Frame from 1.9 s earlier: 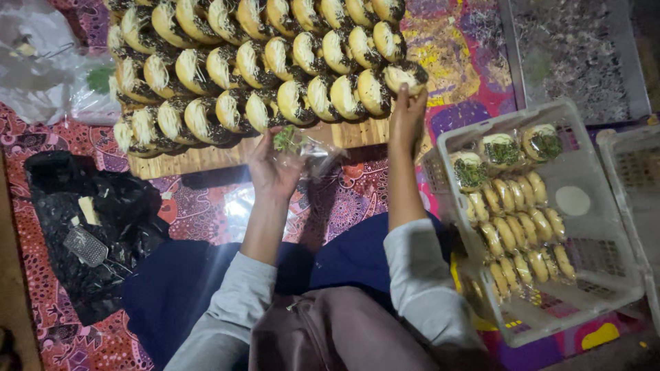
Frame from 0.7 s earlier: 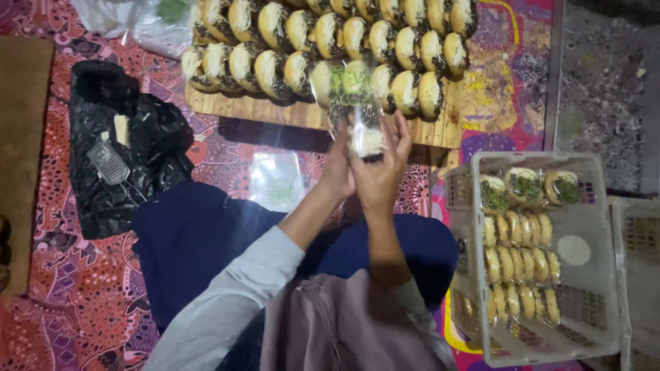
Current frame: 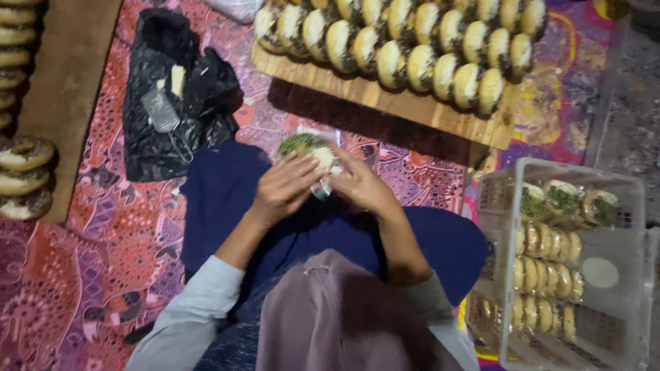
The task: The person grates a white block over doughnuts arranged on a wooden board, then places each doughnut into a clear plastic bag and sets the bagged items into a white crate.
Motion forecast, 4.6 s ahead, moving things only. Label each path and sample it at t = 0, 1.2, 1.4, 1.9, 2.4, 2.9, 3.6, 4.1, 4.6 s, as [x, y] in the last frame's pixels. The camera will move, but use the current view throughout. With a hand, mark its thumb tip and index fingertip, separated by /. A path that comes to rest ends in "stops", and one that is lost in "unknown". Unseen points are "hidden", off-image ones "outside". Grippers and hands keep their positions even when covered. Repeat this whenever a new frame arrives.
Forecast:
cheese and chocolate sprinkle doughnut: [309, 154] [250, 211] [257, 209] [280, 190] [380, 195] stops
cheese and chocolate sprinkle doughnut: [491, 91] [491, 91] [491, 91] [491, 91] [491, 91] [491, 91] [491, 91] [508, 111] [443, 137]
clear plastic bag with green print: [311, 155] [249, 208] [256, 207] [280, 190] [380, 195] stops
clear plastic bag with green print: hidden hidden hidden hidden [321, 161] [342, 144] [416, 129] [421, 119] [431, 107]
left hand: [319, 183]/[324, 168] [198, 177]/[215, 167] [228, 183]/[237, 186] [264, 197]/[262, 202] [317, 159]/[320, 153] [341, 131]/[341, 115] [413, 99]/[410, 93] [413, 93]/[418, 95] [419, 84]/[435, 89]
right hand: [324, 178]/[324, 145] [264, 193]/[256, 187] [266, 176]/[256, 180] [298, 187]/[305, 182] [360, 157]/[377, 146] [361, 144]/[364, 131] [495, 140]/[488, 137] [489, 107]/[537, 117] [444, 149]/[475, 131]

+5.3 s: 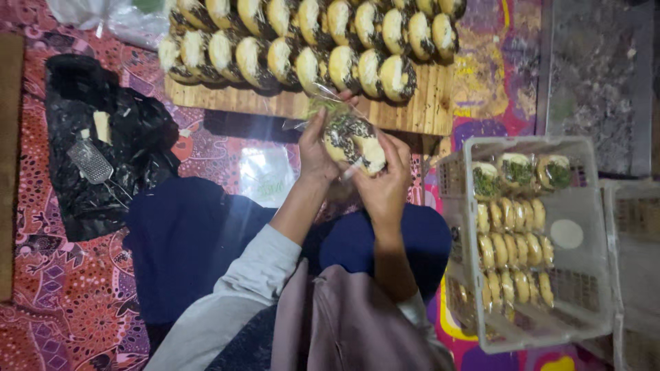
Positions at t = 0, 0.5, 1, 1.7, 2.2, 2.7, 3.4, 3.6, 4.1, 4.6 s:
cheese and chocolate sprinkle doughnut: [354, 144] [322, 128] [244, 180] [159, 269] [167, 255] [168, 269] [156, 243] [191, 251] [342, 186] [330, 197]
clear plastic bag with green print: [332, 121] [317, 121] [244, 177] [159, 267] [166, 250] [168, 261] [156, 241] [191, 249] [342, 186] [330, 197]
clear plastic bag with green print: hidden hidden hidden hidden hidden hidden hidden hidden [275, 176] [279, 190]
left hand: [317, 107]/[331, 92] [341, 167]/[331, 143] [258, 228]/[257, 207] [142, 249]/[147, 243] [139, 254]/[140, 245] [137, 268]/[140, 258] [130, 271]/[137, 275] [164, 264]/[166, 273] [263, 163]/[259, 153] [274, 170]/[261, 143]
right hand: [342, 165]/[374, 132] [311, 153]/[340, 117] [264, 198]/[264, 158] [141, 260]/[117, 251] [178, 252]/[166, 246] [215, 228]/[210, 212] [185, 231]/[196, 236] [221, 232]/[225, 236] [344, 179]/[344, 177] [293, 179]/[291, 172]

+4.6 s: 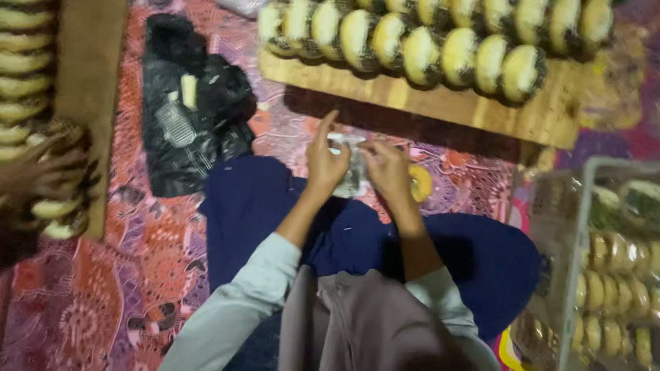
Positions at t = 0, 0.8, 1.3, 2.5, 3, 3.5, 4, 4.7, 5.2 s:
cheese and chocolate sprinkle doughnut: [416, 183] [416, 183] [416, 183] [416, 183] [416, 183] [416, 183] [416, 183] [416, 183] [395, 169]
cheese and chocolate sprinkle doughnut: [522, 73] [522, 73] [553, 32] [291, 150] [206, 240] [220, 226] [250, 215] [260, 197] [453, 168]
clear plastic bag with green print: [416, 183] [416, 183] [416, 183] [416, 183] [416, 183] [416, 183] [416, 183] [416, 183] [395, 169]
clear plastic bag with green print: [349, 160] [362, 113] [357, 105] [324, 122] [245, 215] [253, 208] [263, 204] [264, 196] [450, 169]
left hand: [344, 137]/[333, 106] [322, 86]/[333, 85] [321, 86]/[346, 84] [347, 204]/[341, 171] [205, 205]/[214, 198] [211, 215]/[217, 208] [210, 196]/[237, 189] [247, 214]/[248, 219] [397, 171]/[374, 161]
right hand: [364, 149]/[362, 141] [502, 85]/[483, 80] [495, 54]/[558, 45] [334, 151]/[343, 110] [229, 219]/[229, 214] [273, 171]/[260, 152] [273, 184]/[258, 186] [301, 185]/[298, 185] [464, 167]/[454, 163]

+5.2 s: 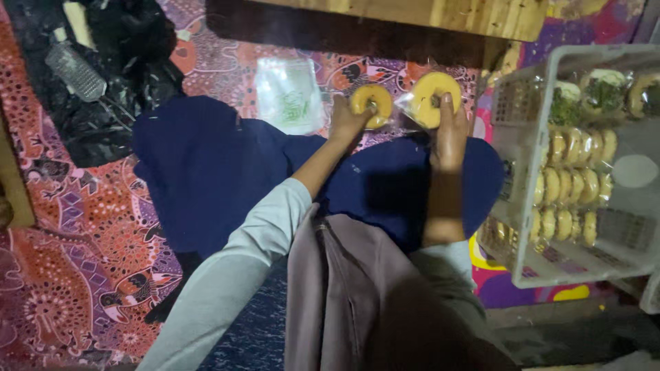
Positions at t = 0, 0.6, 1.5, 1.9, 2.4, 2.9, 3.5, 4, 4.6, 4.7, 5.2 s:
cheese and chocolate sprinkle doughnut: [371, 105] [414, 124] [447, 127] [432, 116] [575, 156] [541, 148] [541, 148] hidden hidden hidden hidden
cheese and chocolate sprinkle doughnut: [435, 100] [433, 214] [433, 214] [433, 214] [446, 208] [463, 159] [536, 192] [540, 156] stops
clear plastic bag with green print: [371, 105] [413, 126] [447, 127] [432, 116] [575, 156] [541, 148] [541, 148] hidden hidden hidden hidden
clear plastic bag with green print: [431, 101] [430, 213] [430, 213] [430, 213] [445, 208] [461, 158] [535, 192] [540, 156] stops
clear plastic bag with green print: hidden hidden hidden hidden hidden hidden hidden [282, 92] [275, 83] [275, 85] [291, 48]
left hand: [373, 107]/[347, 98] [405, 133]/[404, 113] [447, 153]/[438, 118] [424, 135]/[422, 96] [440, 233]/[478, 190] [458, 119]/[490, 147] [488, 165]/[497, 146] [270, 79]/[264, 67] [267, 66]/[237, 28] [259, 59]/[243, 30] [279, 86]/[283, 56]
right hand: [447, 98]/[436, 94] [482, 194]/[471, 183] [454, 155]/[457, 152] [504, 123]/[526, 102] [587, 159]/[580, 148] [456, 189]/[528, 134] [553, 184]/[568, 165] [392, 135]/[399, 114] [290, 68]/[290, 57] [295, 74]/[295, 53] [300, 82]/[303, 40]

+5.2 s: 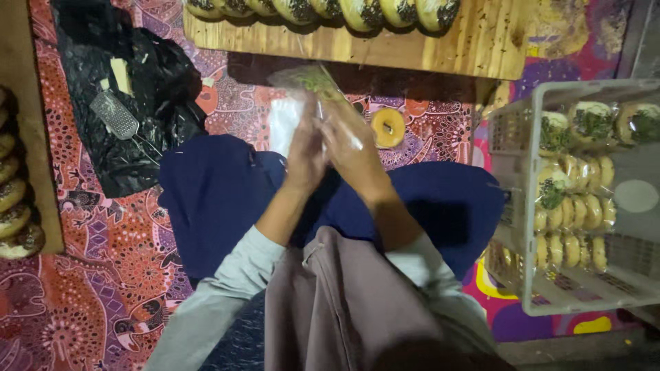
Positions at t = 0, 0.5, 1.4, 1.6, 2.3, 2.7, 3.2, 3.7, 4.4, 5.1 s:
cheese and chocolate sprinkle doughnut: [437, 10] [437, 10] [370, 96] [325, 76] [218, 196] [198, 228] [184, 204] [203, 197] [214, 192] [472, 172]
clear plastic bag with green print: [315, 93] [359, 45] [304, 39] [311, 71] [186, 202] [160, 238] [149, 209] [180, 198] [203, 194] [470, 171]
left hand: [302, 124]/[305, 99] [306, 30]/[305, 20] [268, 46]/[294, 22] [283, 67]/[308, 37] [203, 189]/[205, 181] [195, 204]/[197, 196] [186, 202]/[184, 192] [203, 209]/[198, 201] [208, 204]/[211, 214] [401, 153]/[413, 121]
right hand: [322, 120]/[326, 86] [438, 43]/[428, 37] [364, 111]/[394, 69] [318, 102]/[347, 63] [228, 188]/[241, 176] [193, 212]/[172, 203] [220, 195]/[206, 185] [249, 206]/[240, 181] [253, 173]/[262, 179] [476, 172]/[467, 158]

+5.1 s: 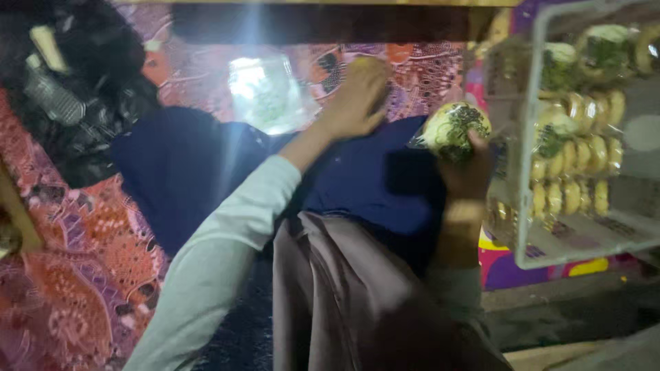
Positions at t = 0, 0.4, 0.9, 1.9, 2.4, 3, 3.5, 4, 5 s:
cheese and chocolate sprinkle doughnut: [366, 74] [370, 106] [605, 142] hidden hidden hidden hidden hidden hidden
cheese and chocolate sprinkle doughnut: [457, 132] [438, 120] [629, 125] [592, 116] stops
cheese and chocolate sprinkle doughnut: outside outside outside outside outside outside outside outside [239, 33]
clear plastic bag with green print: [366, 74] [370, 106] [604, 142] hidden hidden hidden hidden hidden hidden
clear plastic bag with green print: [454, 132] [438, 120] [629, 125] [592, 116] stops
clear plastic bag with green print: hidden hidden hidden [288, 99] [259, 102] [282, 62] [245, 31] [233, 1] [245, 42]
left hand: [379, 114]/[389, 74] [374, 86]/[394, 85] [363, 112]/[362, 109] [292, 104]/[285, 86] [248, 77]/[235, 59] [294, 116]/[276, 99] [184, 11]/[201, 1] outside [283, 113]/[266, 80]
right hand: [463, 131]/[452, 114] [452, 117]/[442, 102] [559, 121]/[546, 111] [401, 88]/[427, 50] [282, 96]/[282, 65] [288, 94]/[283, 52] outside outside [245, 64]/[263, 6]

